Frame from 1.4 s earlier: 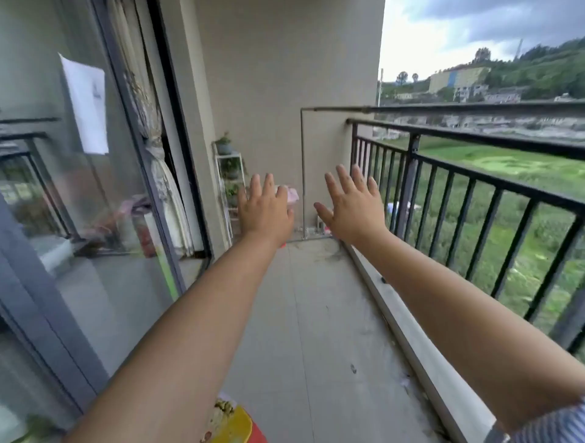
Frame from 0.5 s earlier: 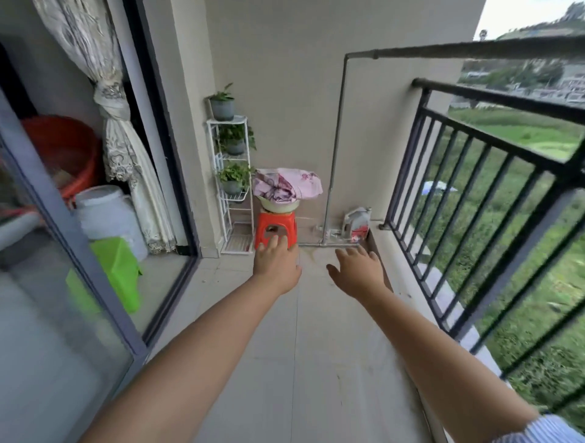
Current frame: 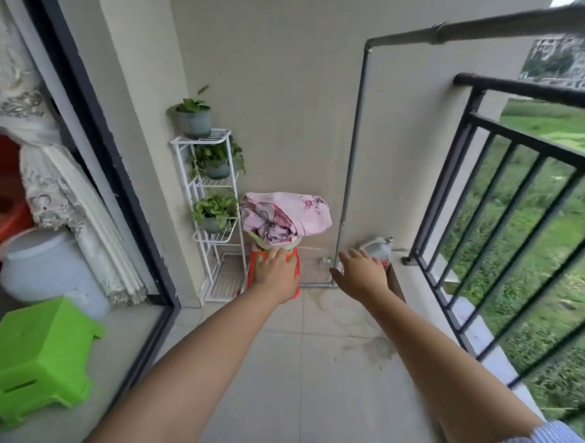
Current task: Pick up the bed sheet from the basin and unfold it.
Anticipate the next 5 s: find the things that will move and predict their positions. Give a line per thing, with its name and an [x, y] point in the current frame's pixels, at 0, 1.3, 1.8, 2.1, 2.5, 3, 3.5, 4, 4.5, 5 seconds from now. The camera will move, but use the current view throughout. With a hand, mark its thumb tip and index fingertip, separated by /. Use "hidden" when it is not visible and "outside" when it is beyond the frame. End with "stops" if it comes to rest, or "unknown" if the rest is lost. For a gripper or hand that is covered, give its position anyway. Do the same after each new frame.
pink floral bed sheet: [285, 216] [285, 216] [281, 212] [285, 207] [280, 214] [279, 219] [282, 211] [285, 214] [289, 186] [298, 79]
left hand: [297, 271]/[291, 254] [272, 192]/[270, 193] [273, 199]/[273, 201] [281, 200]/[284, 203] [275, 210]/[274, 212] [270, 218]/[273, 221] [273, 199]/[274, 199] [281, 205]/[284, 199] [286, 163]/[287, 163] [304, 38]/[308, 40]
right hand: [332, 268]/[340, 258] [290, 195]/[296, 193] [298, 202]/[300, 203] [291, 205]/[296, 208] [293, 211]/[293, 214] [292, 218]/[293, 223] [292, 211]/[292, 210] [297, 216]/[306, 202] [310, 181]/[311, 181] [330, 52]/[323, 54]

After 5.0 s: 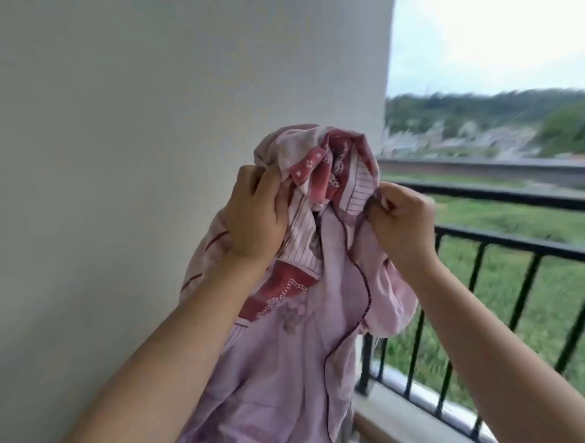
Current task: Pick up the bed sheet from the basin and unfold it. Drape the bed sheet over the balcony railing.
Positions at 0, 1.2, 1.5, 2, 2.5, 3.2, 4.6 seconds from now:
pink floral bed sheet: [297, 292] outside outside outside outside outside outside
left hand: [280, 168]/[275, 169] outside/[579, 348] [553, 247]/[560, 254] [519, 270]/[525, 277] [534, 351]/[530, 347] [437, 366]/[471, 372] outside
right hand: [368, 196]/[391, 214] outside outside [560, 402]/[583, 426] outside outside/[421, 435] outside

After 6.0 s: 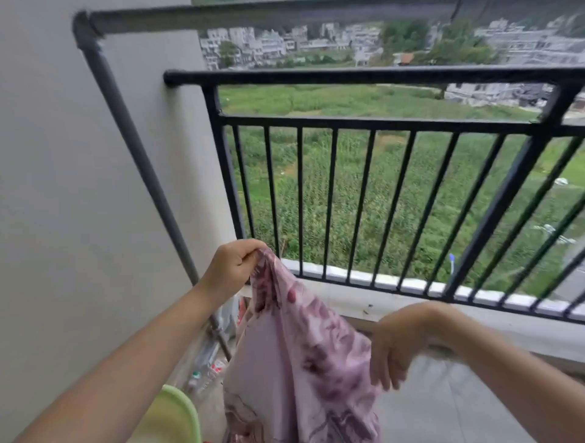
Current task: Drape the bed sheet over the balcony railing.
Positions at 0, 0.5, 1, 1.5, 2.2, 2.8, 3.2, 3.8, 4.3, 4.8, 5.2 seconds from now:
pink floral bed sheet: [297, 361] [236, 397] [271, 394] [243, 329] [274, 285] [324, 311] [295, 317] [315, 323] [215, 322] [232, 346] [263, 345]
left hand: [260, 250]/[271, 248] [165, 386]/[170, 394] [244, 326]/[248, 331] [177, 211]/[185, 196] [281, 248]/[279, 249] [257, 164]/[245, 187] [272, 163]/[277, 159] [227, 218]/[237, 229] [138, 176]/[151, 192] [227, 310]/[222, 285] [235, 286]/[237, 292]
right hand: [398, 366]/[374, 373] [242, 272]/[241, 272] [300, 291]/[280, 289] [224, 281]/[218, 292] [317, 127]/[303, 113] [408, 221]/[387, 221] [314, 199]/[313, 203] [399, 222]/[414, 229] [232, 273]/[243, 287] [234, 231]/[221, 235] [289, 242]/[279, 249]

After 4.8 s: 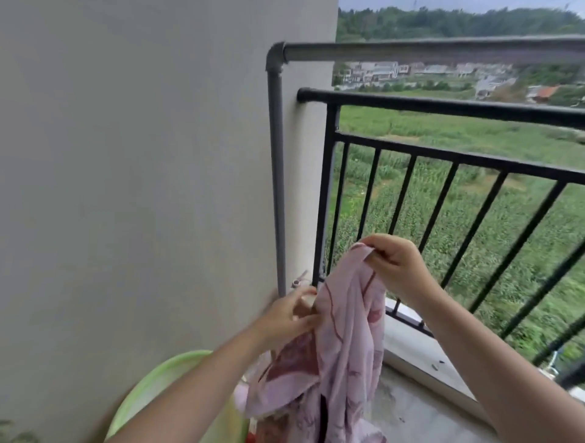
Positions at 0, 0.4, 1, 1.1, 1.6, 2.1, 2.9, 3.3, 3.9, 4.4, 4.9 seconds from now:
pink floral bed sheet: [334, 356] [359, 367] [320, 367] [320, 369] [316, 373] [319, 347] [307, 334] [300, 339] [330, 304] [299, 304] [349, 302]
left hand: [336, 320]/[329, 294] [337, 299]/[336, 305] [293, 259]/[292, 260] [294, 257]/[294, 257] [284, 256]/[287, 245] [272, 304]/[277, 305] [296, 238]/[305, 238] [260, 232]/[275, 247] [331, 213]/[339, 220] [296, 205]/[313, 214] [357, 245]/[358, 240]
right hand: [359, 249]/[347, 249] [410, 275]/[400, 279] [345, 331]/[345, 327] [332, 334]/[336, 318] [360, 318]/[360, 319] [379, 244]/[372, 248] [331, 348]/[333, 321] [334, 294]/[335, 303] [358, 234]/[356, 237] [337, 308]/[336, 308] [373, 165]/[359, 171]

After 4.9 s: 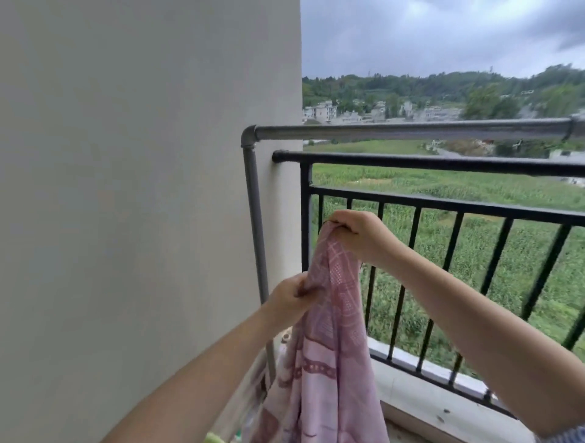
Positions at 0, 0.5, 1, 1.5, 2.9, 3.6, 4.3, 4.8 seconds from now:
pink floral bed sheet: [329, 352] [288, 334] [283, 366] outside [247, 377] [285, 347] [324, 359] [397, 325]
left hand: [331, 294]/[331, 289] [260, 225]/[283, 230] [190, 317]/[188, 305] [331, 381]/[336, 386] [185, 245]/[167, 270] [259, 231]/[278, 236] [241, 357]/[237, 353] [327, 196]/[322, 195]
right hand: [335, 223]/[325, 228] [321, 350]/[311, 324] [320, 284]/[321, 298] [330, 363]/[336, 379] [321, 389]/[329, 389] [356, 389]/[355, 389] [397, 241]/[383, 249] [536, 226]/[546, 246]

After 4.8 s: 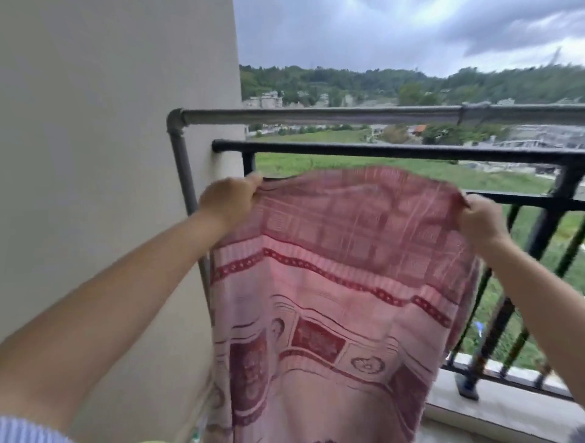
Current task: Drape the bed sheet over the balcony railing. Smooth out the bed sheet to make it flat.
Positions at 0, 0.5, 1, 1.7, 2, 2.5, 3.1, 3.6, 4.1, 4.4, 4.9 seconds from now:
pink floral bed sheet: [334, 301] [346, 323] [273, 359] [266, 330] [310, 325] [291, 329] [276, 296] [275, 214] [227, 163] [260, 144] [268, 122]
left hand: [260, 181]/[256, 181] [358, 226]/[353, 219] [172, 223]/[172, 228] [210, 216]/[211, 222] [312, 235]/[302, 253] [230, 223]/[234, 219] [264, 186]/[273, 184] [141, 108]/[156, 102] [145, 63]/[163, 68] [158, 34]/[165, 44] [215, 66]/[200, 19]
right hand: [442, 201]/[450, 218] [345, 186]/[349, 183] [350, 349]/[356, 353] [344, 296]/[351, 308] [308, 215]/[314, 229] [349, 260]/[353, 273] [291, 346]/[288, 332] [327, 159]/[320, 160] [276, 120]/[303, 133] outside/[338, 36] [284, 65]/[301, 29]

